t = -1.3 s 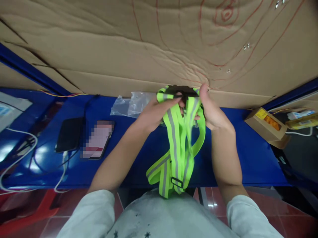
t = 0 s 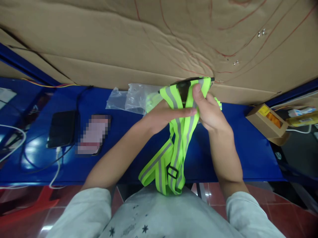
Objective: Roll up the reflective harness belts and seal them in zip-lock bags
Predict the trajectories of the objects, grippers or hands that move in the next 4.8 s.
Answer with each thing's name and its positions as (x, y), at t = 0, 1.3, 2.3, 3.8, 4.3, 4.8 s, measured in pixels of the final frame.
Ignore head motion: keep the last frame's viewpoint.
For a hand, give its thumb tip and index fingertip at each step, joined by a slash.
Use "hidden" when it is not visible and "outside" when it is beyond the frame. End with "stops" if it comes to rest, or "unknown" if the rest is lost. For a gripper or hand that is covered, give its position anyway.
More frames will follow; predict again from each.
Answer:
neon yellow reflective harness belt: (179, 129) (172, 130) (172, 137) (184, 109) (182, 104) (168, 97)
left hand: (200, 112)/(197, 99) (193, 123)/(187, 117) (198, 134)/(197, 138) (195, 121)/(194, 123) (196, 126)/(190, 119) (190, 95)/(190, 100)
right hand: (191, 86)/(177, 91) (171, 112)/(173, 99) (175, 122)/(173, 101) (184, 94)/(180, 102) unknown

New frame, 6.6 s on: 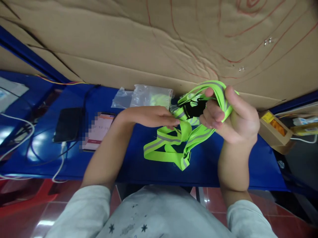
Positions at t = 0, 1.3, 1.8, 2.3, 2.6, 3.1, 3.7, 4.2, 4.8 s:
neon yellow reflective harness belt: (191, 126) (194, 116) (194, 121) (194, 121) (191, 125) (189, 122) (188, 121) (185, 123) (186, 123)
left hand: (179, 124)/(171, 129) (186, 106)/(190, 107) (178, 113)/(181, 107) (188, 104)/(181, 110) (194, 120)/(193, 113) (193, 109)/(190, 100) (188, 104)/(190, 104) (203, 111)/(205, 92) (204, 124)/(203, 120)
right hand: (227, 84)/(208, 96) (196, 108)/(190, 108) (221, 97)/(201, 93) (200, 135)/(188, 133) (194, 125)/(186, 123) (188, 133)/(183, 121) (208, 120)/(211, 76) (192, 98)/(187, 101) (196, 94)/(195, 96)

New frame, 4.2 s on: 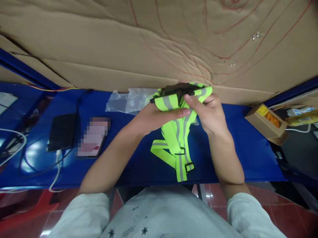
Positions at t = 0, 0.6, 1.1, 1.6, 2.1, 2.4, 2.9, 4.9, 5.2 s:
neon yellow reflective harness belt: (179, 122) (180, 122) (177, 124) (176, 132) (182, 121) (182, 119) (183, 121) (189, 116) (188, 123)
left hand: (195, 109)/(196, 90) (197, 122)/(196, 118) (192, 135)/(195, 131) (190, 128)/(190, 124) (202, 131)/(201, 132) (192, 139)/(194, 139) (202, 136)/(199, 129) unknown
right hand: (183, 97)/(180, 100) (187, 93)/(187, 95) (186, 96)/(185, 88) (169, 114)/(170, 100) (190, 97)/(192, 109) (192, 92)/(187, 91) (186, 99)/(188, 89) (192, 110)/(182, 93) (203, 117)/(201, 83)

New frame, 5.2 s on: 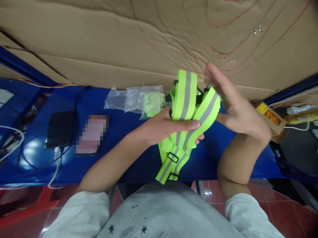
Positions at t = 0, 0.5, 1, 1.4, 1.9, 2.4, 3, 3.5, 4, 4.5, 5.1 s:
neon yellow reflective harness belt: (186, 119) (191, 120) (183, 124) (175, 137) (170, 145) (168, 140) (160, 156) (162, 160) (164, 156) (163, 157) (159, 153)
left hand: (205, 124)/(204, 123) (204, 130)/(209, 127) (193, 112)/(198, 109) (184, 130)/(188, 124) (173, 154)/(181, 152) (166, 135)/(170, 133) (169, 150)/(176, 136) (171, 162)/(176, 151) (165, 161)/(176, 164) (166, 165)/(169, 163) (165, 167)/(169, 167)
right hand: (202, 113)/(200, 78) (207, 96)/(195, 87) (191, 100)/(188, 85) (171, 114)/(167, 105) (170, 128)/(166, 121) unknown

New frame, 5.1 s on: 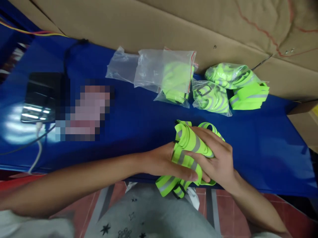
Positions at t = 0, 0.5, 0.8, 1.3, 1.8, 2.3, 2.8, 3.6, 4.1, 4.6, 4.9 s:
neon yellow reflective harness belt: (189, 155) (192, 152) (190, 152) (189, 152) (190, 153) (182, 153) (183, 155) (188, 150) (181, 152) (184, 152) (188, 144)
left hand: (204, 183)/(205, 180) (190, 180)/(193, 170) (195, 175)/(196, 166) (197, 186)/(199, 178) (191, 166)/(190, 164) (195, 162)/(194, 163) (193, 176)/(202, 177) (183, 172)/(176, 168) (194, 166)/(181, 165) (194, 179)/(200, 171) (189, 167)/(187, 158)
right hand: (183, 153)/(185, 132) (200, 144)/(200, 148) (199, 131)/(191, 130) (185, 158)/(187, 126) (205, 131)/(194, 130) (178, 159)/(182, 126) (185, 149)/(186, 129) (203, 132)/(191, 129) (181, 166)/(183, 125) (188, 147)/(190, 123) (190, 141)/(192, 125)

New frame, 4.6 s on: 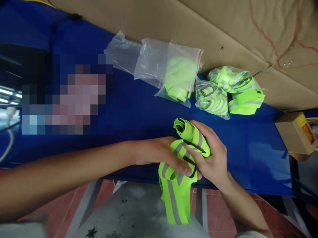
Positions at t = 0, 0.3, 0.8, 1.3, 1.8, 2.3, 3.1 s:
neon yellow reflective harness belt: (185, 152) (188, 144) (195, 143) (190, 144) (187, 147) (185, 144) (190, 144)
left hand: (196, 181)/(199, 172) (188, 168)/(187, 159) (198, 173)/(200, 165) (191, 174)/(188, 170) (191, 170)/(188, 171) (193, 169)/(192, 166) (195, 173)/(196, 161)
right hand: (187, 147)/(193, 123) (191, 141)/(193, 125) (201, 140)/(215, 118) (207, 126)/(191, 131) (200, 133)/(199, 124) (179, 152)/(186, 122) (181, 153)/(190, 123)

